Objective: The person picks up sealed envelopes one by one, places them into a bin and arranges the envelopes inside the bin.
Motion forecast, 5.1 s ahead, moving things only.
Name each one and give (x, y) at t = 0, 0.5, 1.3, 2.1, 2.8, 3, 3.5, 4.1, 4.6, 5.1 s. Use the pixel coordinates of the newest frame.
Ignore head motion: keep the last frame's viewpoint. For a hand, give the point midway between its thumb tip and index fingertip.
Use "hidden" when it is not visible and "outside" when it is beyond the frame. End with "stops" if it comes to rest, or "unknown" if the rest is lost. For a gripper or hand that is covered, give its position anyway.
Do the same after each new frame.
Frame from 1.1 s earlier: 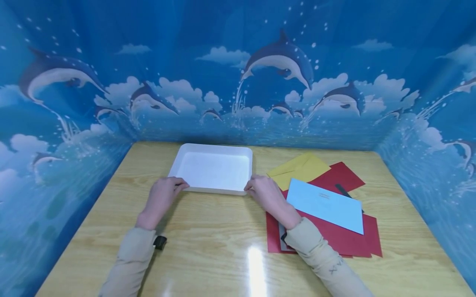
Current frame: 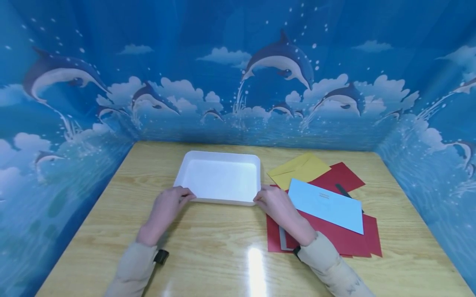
white plastic tray: (218, 178) (222, 184) (226, 188) stops
left hand: (193, 198) (198, 207) stops
right hand: (254, 203) (260, 210) (263, 217) (264, 218) (264, 216) (276, 204) (332, 191) (334, 200) (336, 201) (336, 196)

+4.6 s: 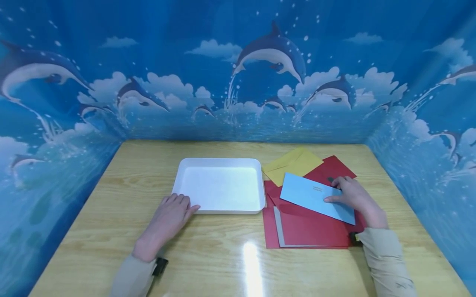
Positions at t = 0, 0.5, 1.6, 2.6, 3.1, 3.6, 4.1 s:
light blue envelope: (318, 198) (317, 196) (304, 171) (222, 175) (222, 190) (223, 191) (222, 194)
right hand: (329, 194) (329, 190) (327, 156) (241, 162) (236, 176) (236, 179) (238, 179)

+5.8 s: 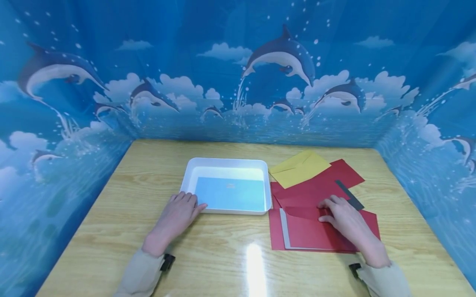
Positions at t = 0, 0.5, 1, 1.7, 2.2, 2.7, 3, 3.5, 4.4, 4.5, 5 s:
red envelope: (329, 229) (330, 232) (332, 234) (331, 220) (334, 215) (310, 188) (276, 173) (233, 174) (230, 193) stops
right hand: (319, 216) (320, 219) (322, 223) (320, 204) (322, 198) (301, 170) (269, 156) (234, 159) (234, 180) (237, 179) (273, 170)

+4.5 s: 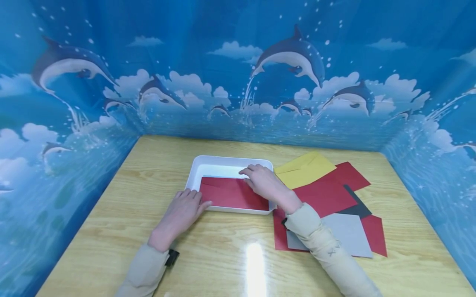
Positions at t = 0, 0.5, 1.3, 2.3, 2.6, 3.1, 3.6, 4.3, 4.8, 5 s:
red envelope: (320, 200) (320, 200) (318, 200) (320, 202) (318, 198) (319, 194) (323, 188) (305, 169) (248, 172) (238, 175)
right hand: (242, 179) (279, 170) (311, 190) (315, 192) (313, 185) (312, 178) (317, 170) (299, 150) (249, 154) (240, 161)

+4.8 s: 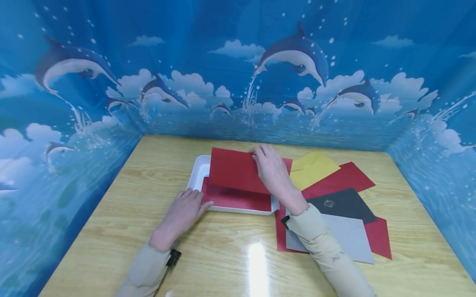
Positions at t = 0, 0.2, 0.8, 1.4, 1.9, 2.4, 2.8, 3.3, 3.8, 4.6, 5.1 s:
red envelope: (250, 172) (240, 176) (236, 191) stops
gray envelope with gold seal: (332, 236) (332, 236) (332, 236) (332, 236) (332, 236) (332, 236) (327, 234) (328, 238) (329, 225) (333, 218) (338, 204)
right hand: (251, 154) (242, 161) (241, 177) (257, 179) (302, 189) (317, 215) (318, 223) (320, 221) (318, 208) (317, 198) (325, 182)

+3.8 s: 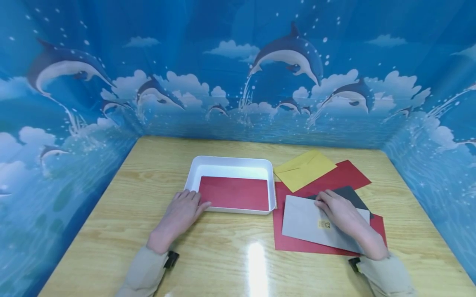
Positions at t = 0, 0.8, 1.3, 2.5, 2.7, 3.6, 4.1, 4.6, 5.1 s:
gray envelope with gold seal: (325, 224) (329, 216) (334, 202) (241, 175) (238, 175) (233, 192) stops
black envelope with gold emblem: (347, 196) (347, 196) (347, 196) (347, 196) (347, 196) (347, 196) (347, 196) (347, 196) (330, 210)
right hand: (315, 206) (314, 197) (322, 181) (239, 157) (235, 160) (243, 182) (255, 174) (303, 175) (324, 197)

